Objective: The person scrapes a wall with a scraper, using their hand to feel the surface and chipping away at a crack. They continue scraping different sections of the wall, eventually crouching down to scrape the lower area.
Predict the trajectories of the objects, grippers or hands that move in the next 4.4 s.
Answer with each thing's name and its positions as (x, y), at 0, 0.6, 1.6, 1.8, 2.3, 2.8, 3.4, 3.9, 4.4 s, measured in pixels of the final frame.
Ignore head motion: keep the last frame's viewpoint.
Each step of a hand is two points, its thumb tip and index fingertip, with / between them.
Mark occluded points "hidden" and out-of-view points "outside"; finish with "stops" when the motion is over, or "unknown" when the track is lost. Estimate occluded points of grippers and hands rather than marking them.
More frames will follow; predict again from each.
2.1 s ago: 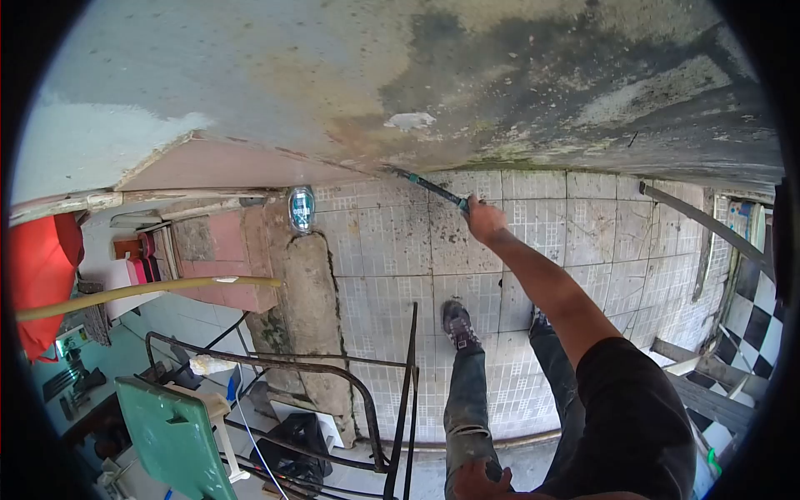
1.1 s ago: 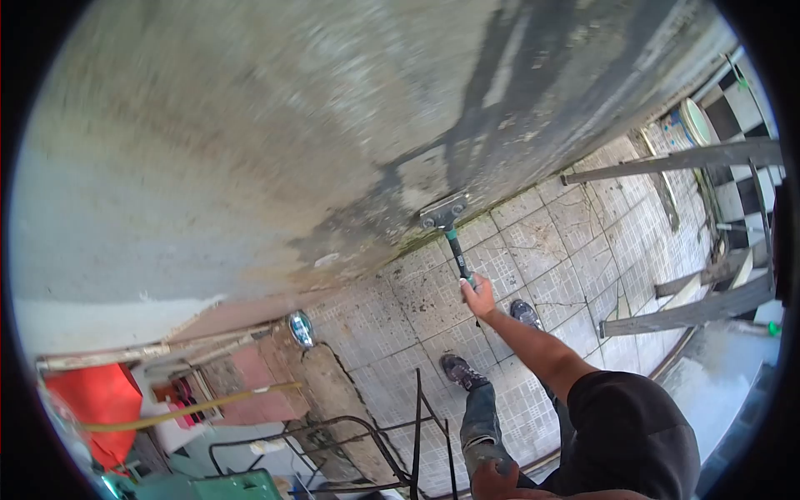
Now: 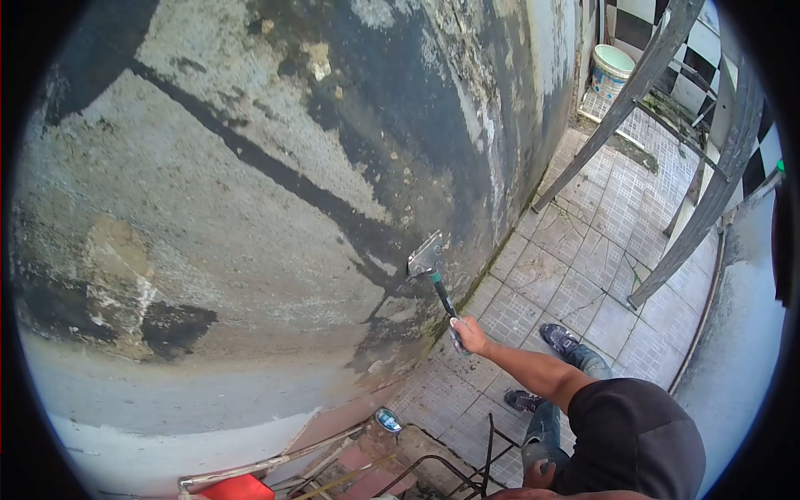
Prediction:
scraper with black and green handle: (442, 295) (419, 182) (506, 17) (482, 33) outside outside outside hidden hidden
left hand: (532, 449)/(521, 445) (521, 429)/(512, 423) unknown
right hand: (450, 319)/(456, 337) (428, 221)/(431, 253) (512, 38)/(492, 71) (494, 53)/(484, 105) outside/(449, 7) outside outside/(443, 14) unknown

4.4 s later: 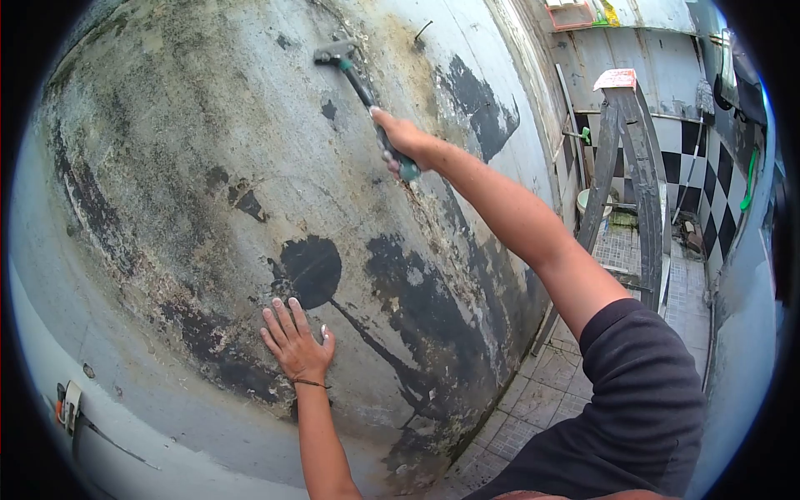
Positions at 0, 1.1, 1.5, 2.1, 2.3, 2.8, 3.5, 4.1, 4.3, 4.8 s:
scraper with black and green handle: (364, 96) (205, 135) (188, 172) (195, 204) (239, 287) (161, 248) (120, 115) (331, 387) (310, 361) (297, 378)
right hand: (375, 112)/(385, 146) (217, 155)/(242, 195) (202, 193)/(230, 234) (205, 221)/(237, 264) (264, 319)/(302, 355) (176, 271)/(208, 310) (103, 113)/(121, 144) (343, 409)/(366, 429) (325, 396)/(347, 420) (310, 402)/(330, 424)

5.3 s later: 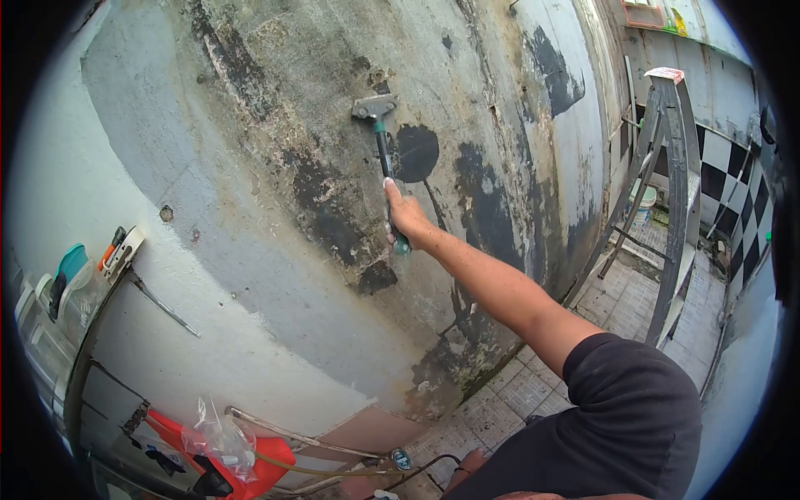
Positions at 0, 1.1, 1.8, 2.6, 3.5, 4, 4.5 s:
scraper with black and green handle: (385, 162) (438, 103) (441, 136) (280, 79) (235, 85) (316, 137) (301, 144)
left hand: (495, 455)/(480, 443) (531, 412)/(517, 412) (529, 408)/(515, 404) (507, 442)/(497, 443) (499, 452)/(494, 452) (498, 442)/(487, 442) (524, 403)/(513, 404)
right hand: (388, 177)/(389, 214) (452, 119)/(478, 153) (456, 157)/(466, 177) (293, 94)/(323, 121) (243, 96)/(275, 122) (338, 128)/(361, 104) (315, 140)/(331, 107)

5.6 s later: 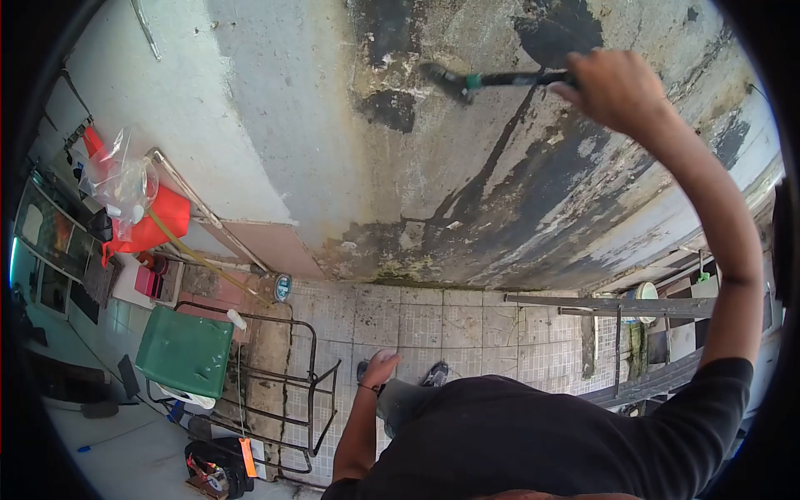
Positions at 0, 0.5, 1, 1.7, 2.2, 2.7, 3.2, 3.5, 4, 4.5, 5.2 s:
scraper with black and green handle: (512, 79) (374, 200) (468, 193) (443, 224) (465, 245) (538, 232) (546, 227) (522, 238) (528, 298) (537, 234) (519, 239)
left hand: (400, 355)/(396, 353) (407, 337)/(405, 333) (362, 342)/(362, 342) (373, 364)/(368, 367) (380, 313)/(379, 313) (432, 252)/(426, 256) (431, 255)/(424, 255) (449, 261)/(441, 243) (494, 145)/(504, 113) (484, 145)/(499, 112) (433, 145)/(454, 110)
right hand: (555, 88)/(588, 85) (404, 203)/(401, 192) (501, 203)/(502, 191) (480, 231)/(476, 226) (487, 260)/(487, 255) (564, 255)/(559, 239) (568, 250)/(569, 249) (534, 249)/(535, 252) (513, 315)/(516, 318) (511, 241)/(529, 248) (522, 222)/(524, 223)

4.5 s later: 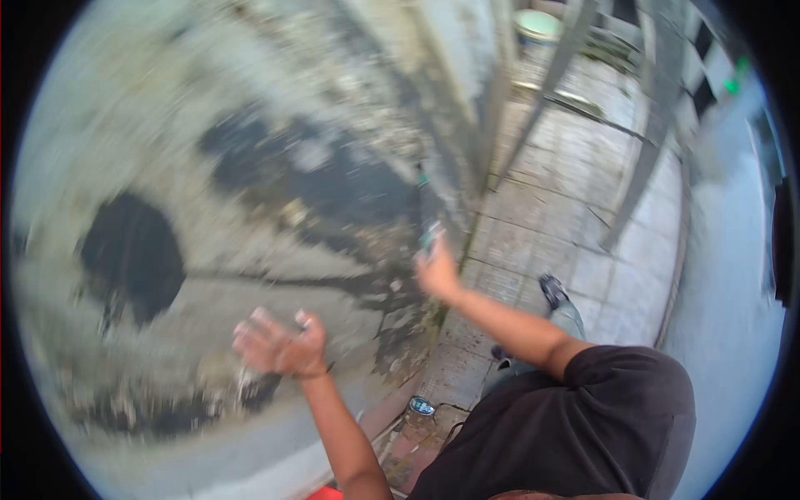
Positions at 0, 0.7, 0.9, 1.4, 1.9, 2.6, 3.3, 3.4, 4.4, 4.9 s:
scraper with black and green handle: (425, 210) (425, 237) (398, 245) (378, 195) (361, 122) (402, 153) (432, 112) (437, 81) outside outside
left hand: (296, 312)/(254, 308) (294, 357)/(255, 352) (296, 354)/(261, 342) (295, 356)/(259, 350) (295, 352)/(258, 345) (294, 352)/(260, 343) (292, 351)/(259, 344) (292, 351)/(259, 345) (299, 349)/(265, 346) (299, 348)/(262, 345)
right hand: (425, 250)/(440, 224) (405, 229)/(407, 225) (407, 294)/(407, 258) (379, 253)/(402, 197) (370, 204)/(391, 132) (406, 216)/(425, 154) (436, 175)/(449, 122) (436, 131)/(454, 87) (443, 42)/(455, 4) (432, 3)/outside

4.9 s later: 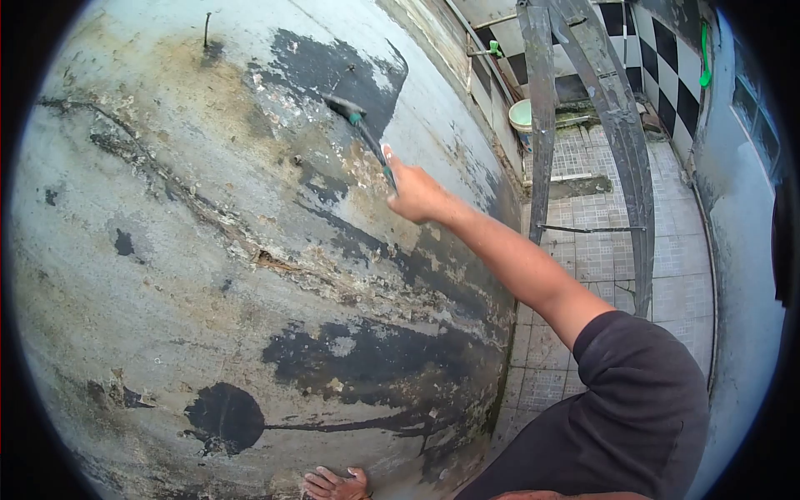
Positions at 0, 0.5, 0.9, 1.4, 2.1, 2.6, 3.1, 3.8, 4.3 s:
scraper with black and green handle: (372, 146) (305, 134) (277, 168) (186, 134) (97, 65) (66, 81) (214, 212) (226, 250) (240, 169)
right hand: (404, 207)/(396, 154) (356, 181)/(330, 123) (339, 208)/(300, 148) (251, 176)/(212, 114) (117, 94)/(117, 53) (91, 100)/(89, 75) (289, 264)/(236, 192) (297, 315)/(255, 224) (288, 222)/(260, 151)

